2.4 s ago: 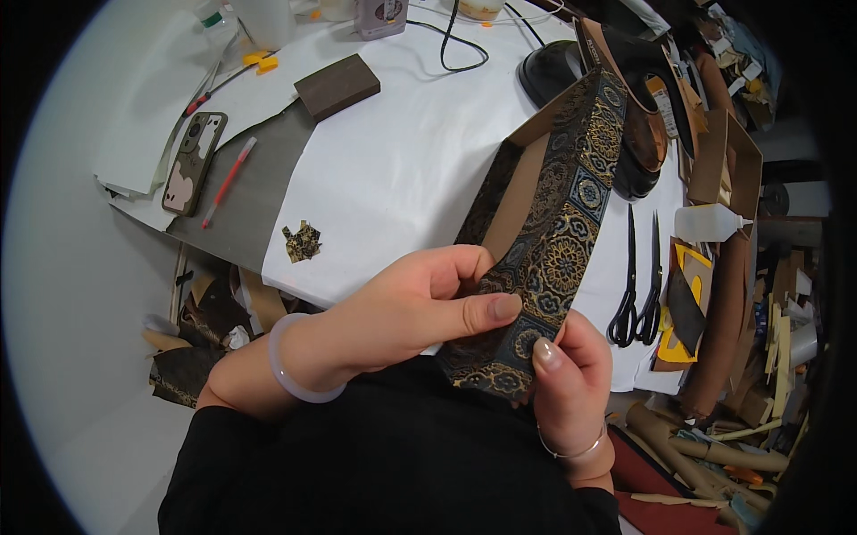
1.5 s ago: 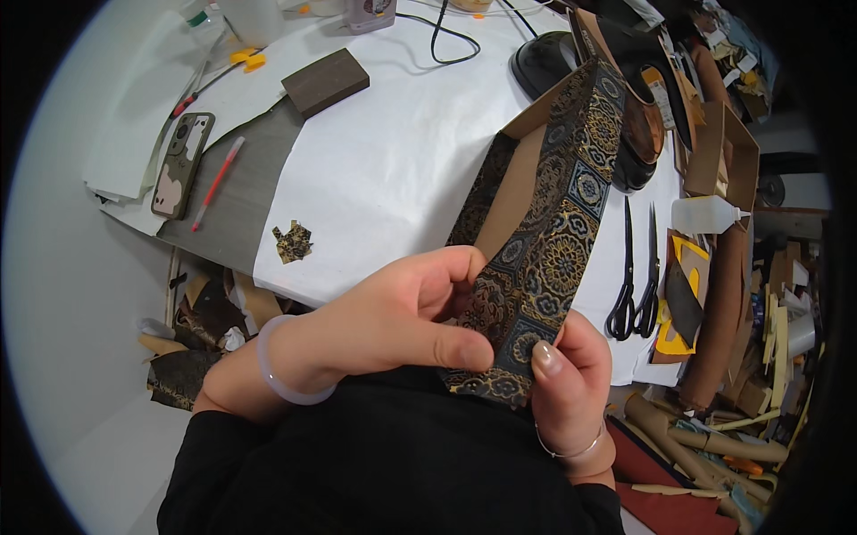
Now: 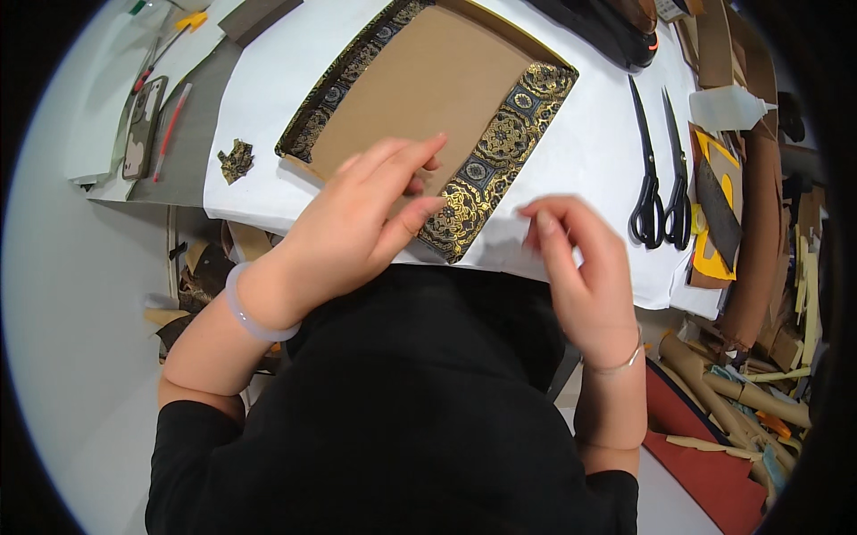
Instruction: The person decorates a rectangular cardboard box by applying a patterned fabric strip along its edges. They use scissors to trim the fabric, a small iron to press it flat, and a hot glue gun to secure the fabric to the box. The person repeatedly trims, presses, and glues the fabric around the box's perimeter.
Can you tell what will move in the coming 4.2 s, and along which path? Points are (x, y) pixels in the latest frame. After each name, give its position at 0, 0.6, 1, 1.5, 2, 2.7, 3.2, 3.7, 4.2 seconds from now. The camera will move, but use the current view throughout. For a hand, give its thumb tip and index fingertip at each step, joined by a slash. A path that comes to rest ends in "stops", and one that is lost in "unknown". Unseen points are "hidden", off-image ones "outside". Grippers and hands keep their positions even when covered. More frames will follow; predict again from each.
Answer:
cardboard box with patterned fabric edges: (426, 114) (410, 123) (377, 108) (372, 112) (375, 118) (370, 117) (369, 118) (370, 118) (375, 114)
left hand: (429, 195)/(437, 171) (339, 140)/(322, 153) (194, 140)/(218, 120) (322, 269)/(282, 231) (329, 270)/(300, 243) (311, 247)/(324, 268) (317, 254)/(317, 258) (325, 255)/(313, 263) (327, 243)/(312, 260)
right hand: (539, 222)/(526, 216) (356, 231)/(363, 201) (322, 222)/(337, 201) (333, 221)/(345, 202) (336, 220)/(347, 206) (346, 220)/(356, 206) (352, 219)/(360, 205) (348, 218)/(355, 206) (341, 213)/(349, 202)

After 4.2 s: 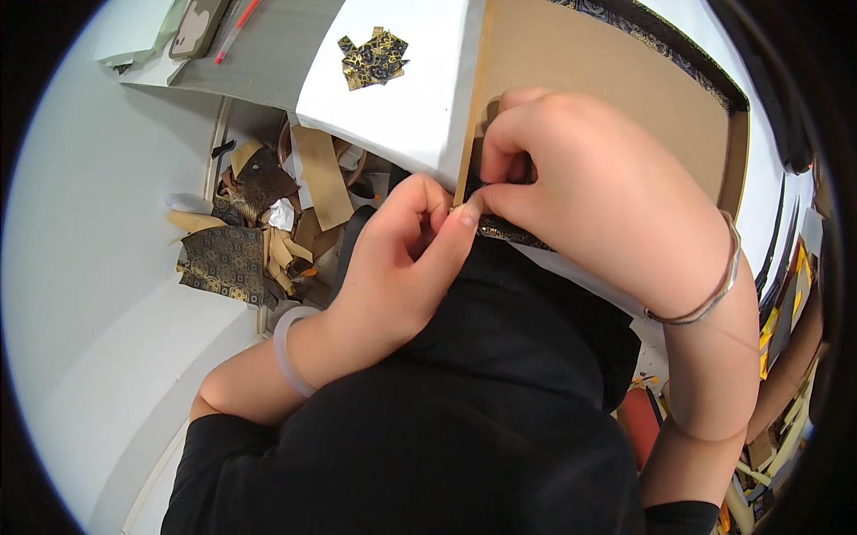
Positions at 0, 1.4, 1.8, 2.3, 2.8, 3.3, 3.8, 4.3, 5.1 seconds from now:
cardboard box with patterned fabric edges: (600, 88) (629, 102) (626, 104) (637, 104) (619, 140) (648, 144) (628, 136) (619, 135) (596, 120)
left hand: (470, 217)/(443, 232) (436, 229)/(456, 208) (433, 232)/(444, 217) (450, 235)/(439, 226) (408, 159)/(452, 144) (430, 165)/(455, 166) (424, 180)/(447, 172) (421, 188)/(443, 183) (442, 215)/(466, 215)
right hand: (508, 188)/(520, 176) (496, 129)/(490, 111) (500, 134)/(492, 118) (517, 133)/(506, 115) (738, 315)/(750, 306) (696, 295)/(719, 284) (697, 290)/(712, 281) (706, 298)/(710, 282) (748, 294)/(768, 276)

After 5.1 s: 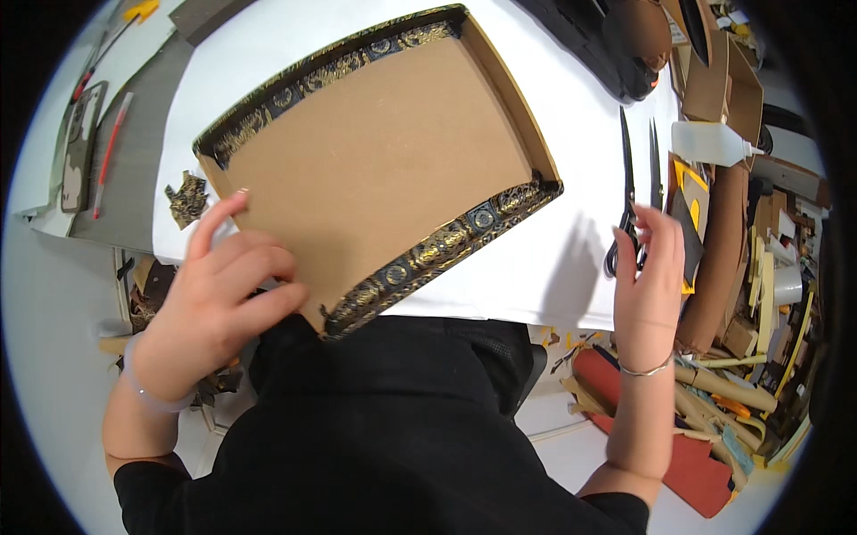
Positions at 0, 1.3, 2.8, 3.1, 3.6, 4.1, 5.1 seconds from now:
cardboard box with patterned fabric edges: (378, 167) (591, 261) (579, 273) (503, 227) (403, 138) (404, 134) (161, 42)
black scissors: (627, 207) (663, 403) (647, 427) (683, 339) (636, 251) (651, 262) (651, 262)
left hand: (275, 299)/(288, 295) (567, 314)/(666, 323) (509, 324)/(601, 376) (435, 311)/(517, 354) (346, 266)/(374, 260) (281, 152)/(256, 112) (96, 231)/(71, 137)
right hand: (617, 242)/(632, 216) (611, 420)/(660, 416) (625, 430)/(651, 434) (631, 360)/(654, 349) (607, 274)/(622, 261) outside unknown

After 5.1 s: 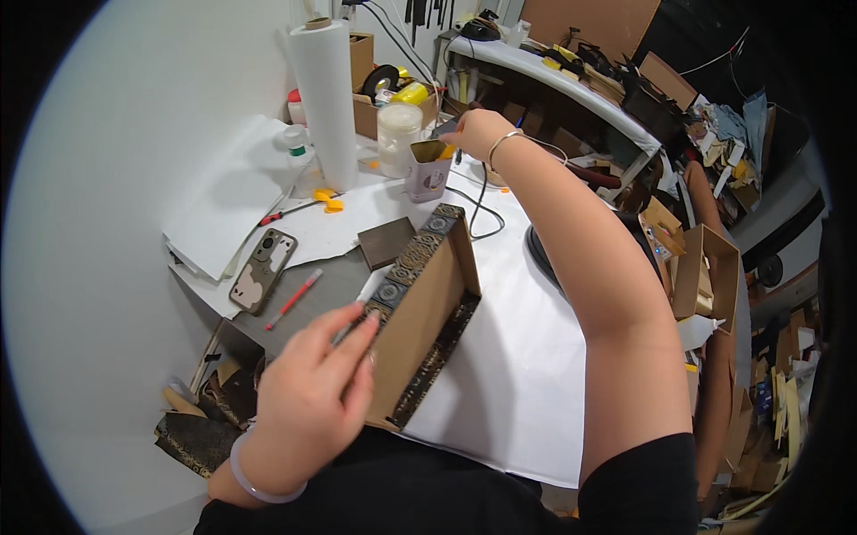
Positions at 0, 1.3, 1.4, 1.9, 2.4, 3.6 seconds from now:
cardboard box with patterned fabric edges: (418, 318) (372, 330) (368, 326) (383, 332) (374, 343) (356, 335)
mini iron with yellow handle: (447, 150) (519, 314) (517, 319) (510, 334) (492, 328) (454, 326)
left hand: (357, 365)/(367, 324) (368, 296)/(347, 225) (378, 260)/(356, 204) (424, 210)/(441, 201) (397, 200)/(418, 207) (347, 195)/(369, 200)
right hand: (436, 141)/(459, 139) (540, 316)/(542, 303) (542, 325)/(541, 311) (537, 343)/(537, 335) (524, 338)/(525, 335) (479, 346)/(478, 338)

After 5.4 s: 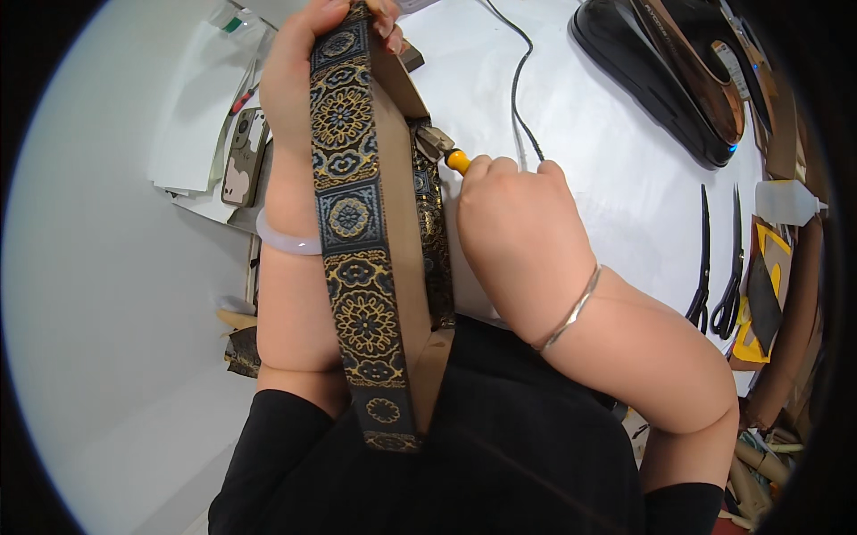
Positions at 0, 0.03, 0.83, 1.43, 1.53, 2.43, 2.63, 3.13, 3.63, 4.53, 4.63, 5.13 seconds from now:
cardboard box with patterned fabric edges: (386, 234) (386, 234) (380, 245) (386, 248) (380, 245) (354, 237) (370, 245) (392, 240) (379, 247) (362, 230) (372, 233) (410, 230)
mini iron with yellow handle: (453, 158) (453, 158) (468, 184) (459, 183) (484, 179) (507, 217) (491, 223) (473, 236) (468, 158) (521, 236) (522, 238) (503, 253)
left hand: (320, 10)/(363, 9) (316, 12)/(359, 11) (295, 17)/(342, 14) (300, 16)/(340, 14) (294, 19)/(335, 17) (252, 40)/(289, 36) (281, 14)/(326, 9) outside outside (250, 30)/(282, 23) (264, 17)/(299, 12) outside
right hand: (496, 225)/(494, 219) (497, 221)/(495, 215) (515, 237)/(512, 225) (505, 238)/(502, 226) (529, 230)/(527, 217) (550, 254)/(545, 221) (541, 276)/(531, 228) (516, 296)/(509, 244) (509, 203)/(504, 166) (564, 274)/(559, 247) (562, 278)/(555, 248) (538, 308)/(531, 273)

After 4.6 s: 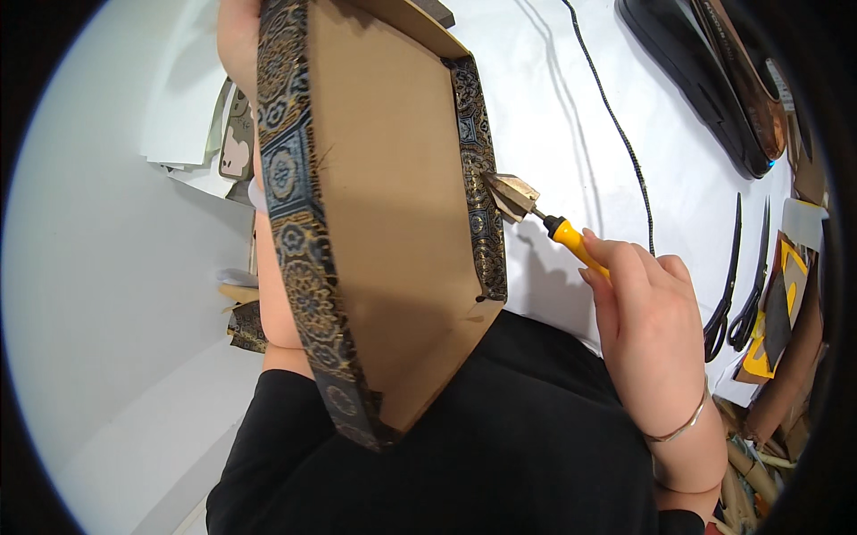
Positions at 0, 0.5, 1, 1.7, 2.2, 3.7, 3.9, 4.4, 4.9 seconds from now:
cardboard box with patterned fabric edges: (386, 211) (430, 210) (420, 199) (383, 205) (429, 214) (352, 189) (382, 182) (348, 211) (356, 218)
mini iron with yellow handle: (556, 227) (533, 242) (551, 153) (573, 254) (548, 262) (552, 283) (520, 291) (504, 280) (503, 281)
left hand: outside outside outside outside outside (207, 256)/(192, 189) (216, 240)/(207, 150) (264, 245)/(241, 139) (268, 240)/(244, 130)
right hand: (595, 276)/(592, 243) (566, 308)/(562, 268) (582, 203)/(590, 188) (609, 296)/(608, 273) (581, 320)/(578, 289) (608, 300)/(593, 284) (578, 306)/(559, 291) (557, 300)/(541, 280) (559, 302)/(536, 280)

